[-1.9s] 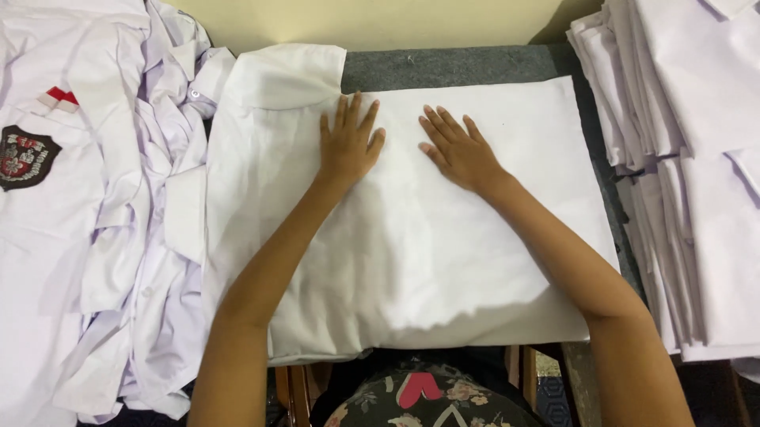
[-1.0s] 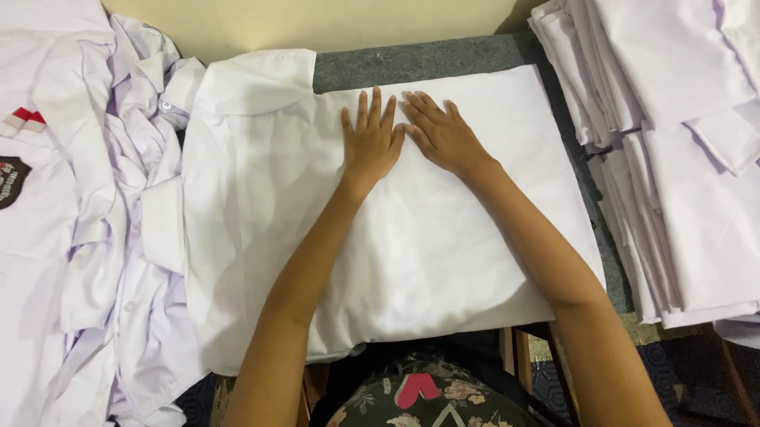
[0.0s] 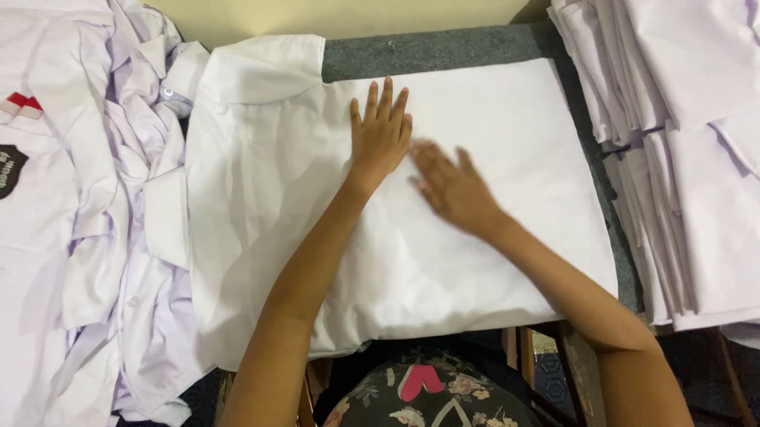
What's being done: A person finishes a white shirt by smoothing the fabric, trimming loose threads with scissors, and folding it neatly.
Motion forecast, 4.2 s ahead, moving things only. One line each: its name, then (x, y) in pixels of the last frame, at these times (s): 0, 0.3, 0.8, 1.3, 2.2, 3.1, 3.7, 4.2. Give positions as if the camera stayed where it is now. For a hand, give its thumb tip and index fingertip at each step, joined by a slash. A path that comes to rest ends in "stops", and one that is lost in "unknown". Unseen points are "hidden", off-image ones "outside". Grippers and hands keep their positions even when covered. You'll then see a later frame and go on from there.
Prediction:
right hand: (424, 180)/(419, 145) (449, 186)/(438, 158) (548, 170)/(569, 138) (413, 219)/(405, 178) (397, 238)/(385, 194) (451, 293)/(439, 252) (460, 284)/(454, 250) (492, 289)/(491, 247)

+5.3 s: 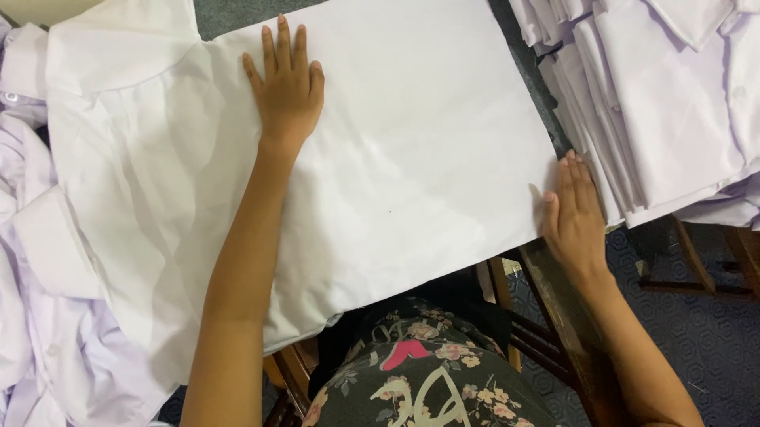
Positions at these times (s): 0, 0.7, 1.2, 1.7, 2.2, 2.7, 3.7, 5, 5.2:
left hand: (315, 66)/(305, 29) (429, 157)/(447, 127) (430, 157)/(447, 127) (428, 156)/(446, 128) stops
right hand: (545, 196)/(559, 162) (507, 194)/(514, 151) (476, 160)/(481, 153) (481, 174)/(484, 178) (474, 211)/(460, 228) (479, 221)/(465, 251) (461, 251)/(435, 251) (428, 201)/(422, 221) (412, 230)/(402, 229)

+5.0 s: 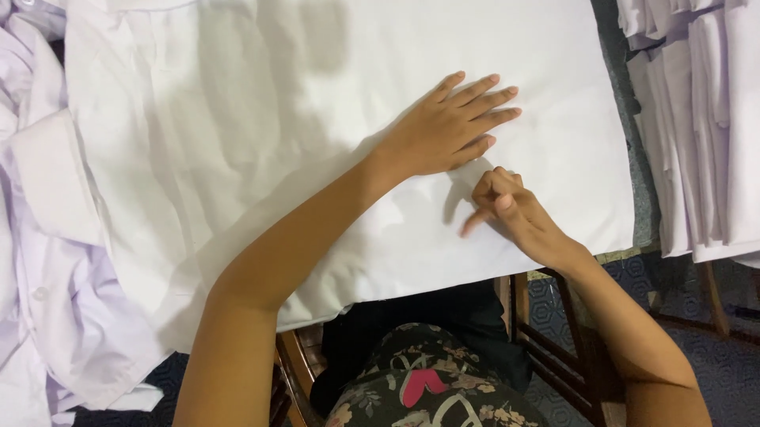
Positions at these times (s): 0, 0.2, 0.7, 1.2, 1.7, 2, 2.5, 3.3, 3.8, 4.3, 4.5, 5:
white short-sleeved shirt: (347, 133) (347, 133) (347, 133) (347, 133) (351, 144) (347, 148) (338, 148) (340, 148) (339, 147) (328, 155) stops
left hand: (491, 139)/(516, 111) (491, 138)/(515, 111) (458, 141)/(474, 127) (151, 263)/(128, 228) (124, 278)/(137, 311) (134, 275)/(133, 288) (114, 280)/(140, 302) (126, 271)/(142, 294) (141, 277)/(140, 290) (165, 305)/(113, 279) stops
right hand: (499, 195)/(476, 217) (470, 225)/(449, 222) (386, 280)/(363, 257) (366, 314)/(362, 294) (306, 292)/(276, 270) (188, 282)/(168, 241) (147, 293)/(129, 270) (180, 267)/(166, 249) (189, 265)/(179, 266) (179, 283)/(175, 271) (181, 284)/(170, 291) (179, 301)/(176, 304)

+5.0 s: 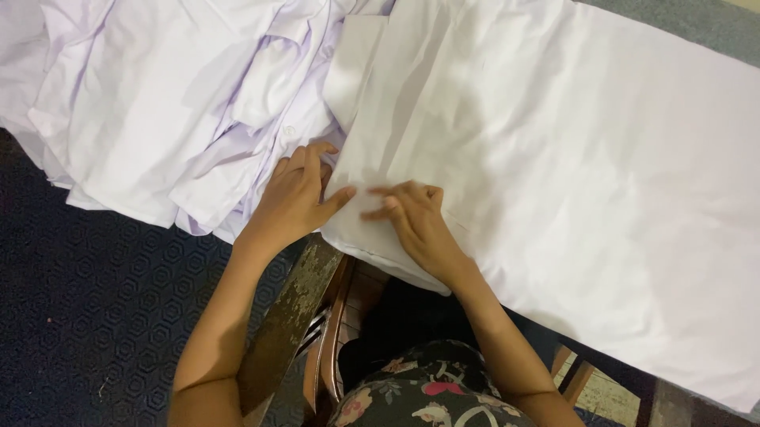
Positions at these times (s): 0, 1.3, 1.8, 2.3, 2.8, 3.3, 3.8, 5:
white short-sleeved shirt: (552, 164) (549, 164) (550, 164) (549, 167) (560, 168) (563, 171) (569, 171) (569, 171)
left hand: (346, 193)/(333, 154) (349, 193)/(335, 154) (340, 171)/(333, 153) (338, 169)/(333, 159) (334, 160)/(327, 173) (331, 158)/(327, 166) (420, 187)/(438, 155) (425, 178)/(446, 149)
right hand: (391, 197)/(367, 199) (399, 221)/(372, 227) (370, 221)/(366, 200) (352, 263)/(335, 247) (428, 314)/(411, 314) (491, 293)/(486, 276) (531, 271)/(535, 235) (469, 263)/(465, 231)

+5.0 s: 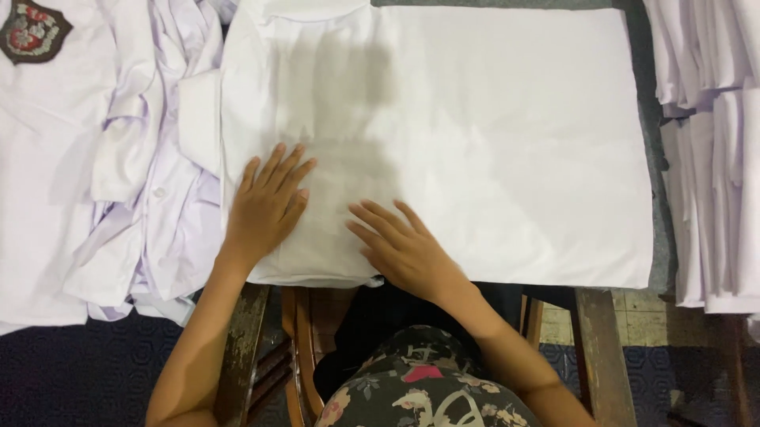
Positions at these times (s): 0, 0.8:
right hand: (366, 250)/(349, 224) (588, 158)/(604, 125)

